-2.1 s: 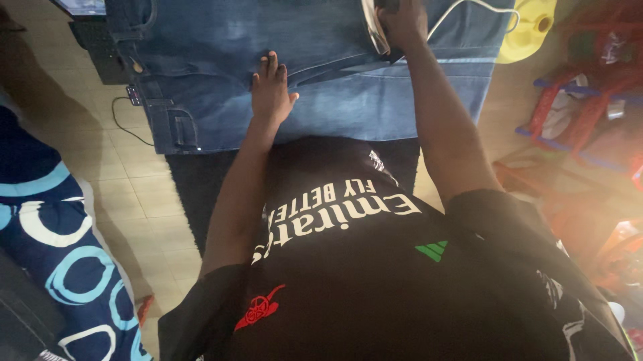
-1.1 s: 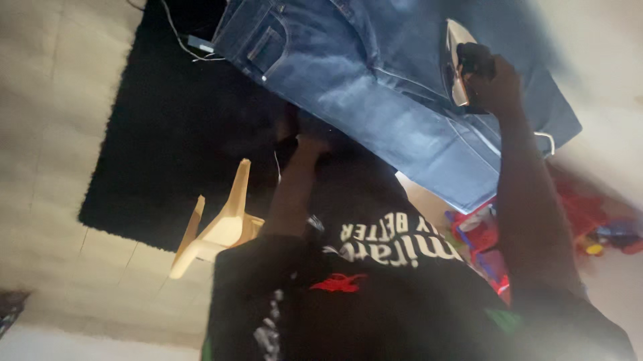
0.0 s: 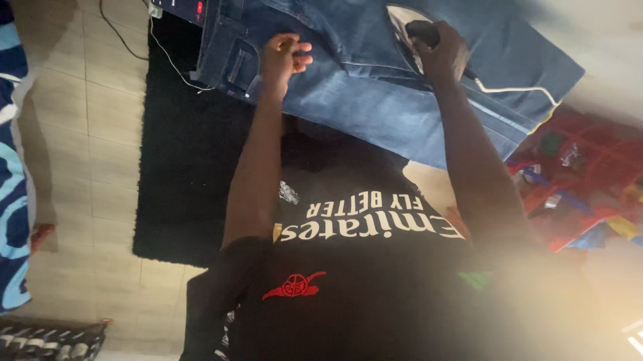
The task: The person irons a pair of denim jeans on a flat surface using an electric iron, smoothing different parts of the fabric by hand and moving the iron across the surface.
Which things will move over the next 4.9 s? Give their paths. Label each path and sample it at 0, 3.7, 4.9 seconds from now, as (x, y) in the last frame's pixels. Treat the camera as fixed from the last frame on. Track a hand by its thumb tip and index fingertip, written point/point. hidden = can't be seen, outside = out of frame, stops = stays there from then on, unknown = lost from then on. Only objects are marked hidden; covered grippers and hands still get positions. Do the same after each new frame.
white and black electric iron: (418, 37) (388, 20) (430, 17)
left hand: (293, 35)/(299, 35) (295, 29)/(301, 36) (329, 88)/(309, 25)
right hand: (414, 41)/(425, 29) (391, 21)/(394, 7) (430, 12)/outside

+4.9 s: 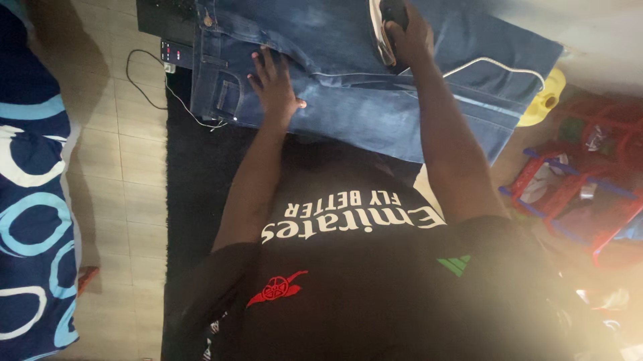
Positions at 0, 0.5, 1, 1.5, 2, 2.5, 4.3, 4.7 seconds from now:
white and black electric iron: (390, 29) (400, 35) (408, 39) (413, 41) (413, 43) (416, 46) hidden (408, 61)
right hand: (388, 24)/(402, 3) (403, 23)/(416, 9) (413, 26)/(427, 18) (422, 24)/(434, 18) (424, 23)/(435, 23) (429, 29)/(436, 27) unknown

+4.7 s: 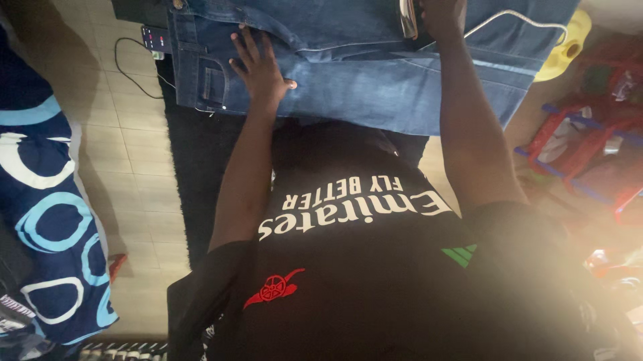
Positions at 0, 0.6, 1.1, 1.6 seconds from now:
right hand: (425, 4)/(424, 5) outside outside outside

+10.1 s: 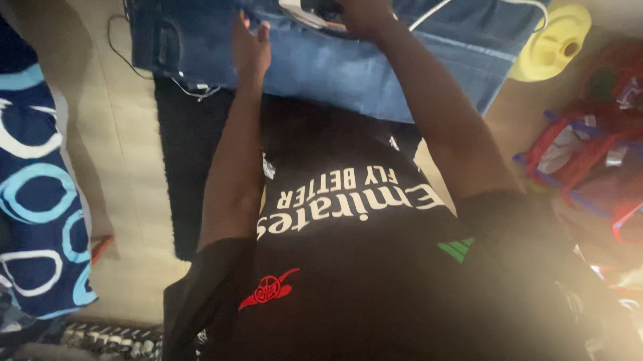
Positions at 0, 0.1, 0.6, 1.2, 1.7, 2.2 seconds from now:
white and black electric iron: (321, 14) (322, 16) (317, 33) (319, 36) (318, 33) (320, 10)
left hand: (267, 24)/(239, 8) (263, 20)/(234, 7) (265, 31)/(253, 30) (268, 33)/(254, 34) (268, 32)/(254, 30) (267, 31)/(259, 28)
right hand: (342, 15)/(331, 1) (346, 20)/outside (332, 42)/(310, 15) (331, 46)/(306, 36) (332, 46)/(308, 31) (327, 19)/outside

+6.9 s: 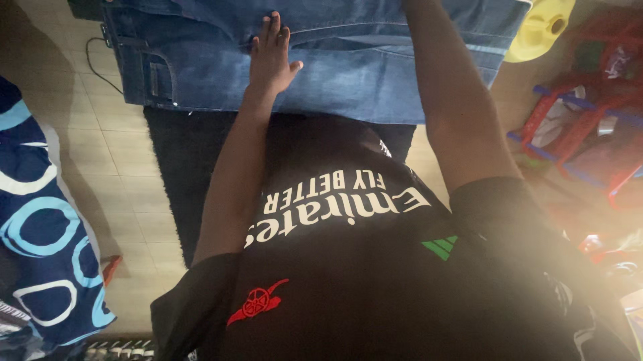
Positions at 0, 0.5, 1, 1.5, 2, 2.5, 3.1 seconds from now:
left hand: (301, 62)/(284, 27) (301, 61)/(284, 25) (299, 58)/(279, 27) (293, 61)/(275, 48) (291, 57)/(276, 41) (292, 56)/(282, 52) (299, 64)/(284, 52)

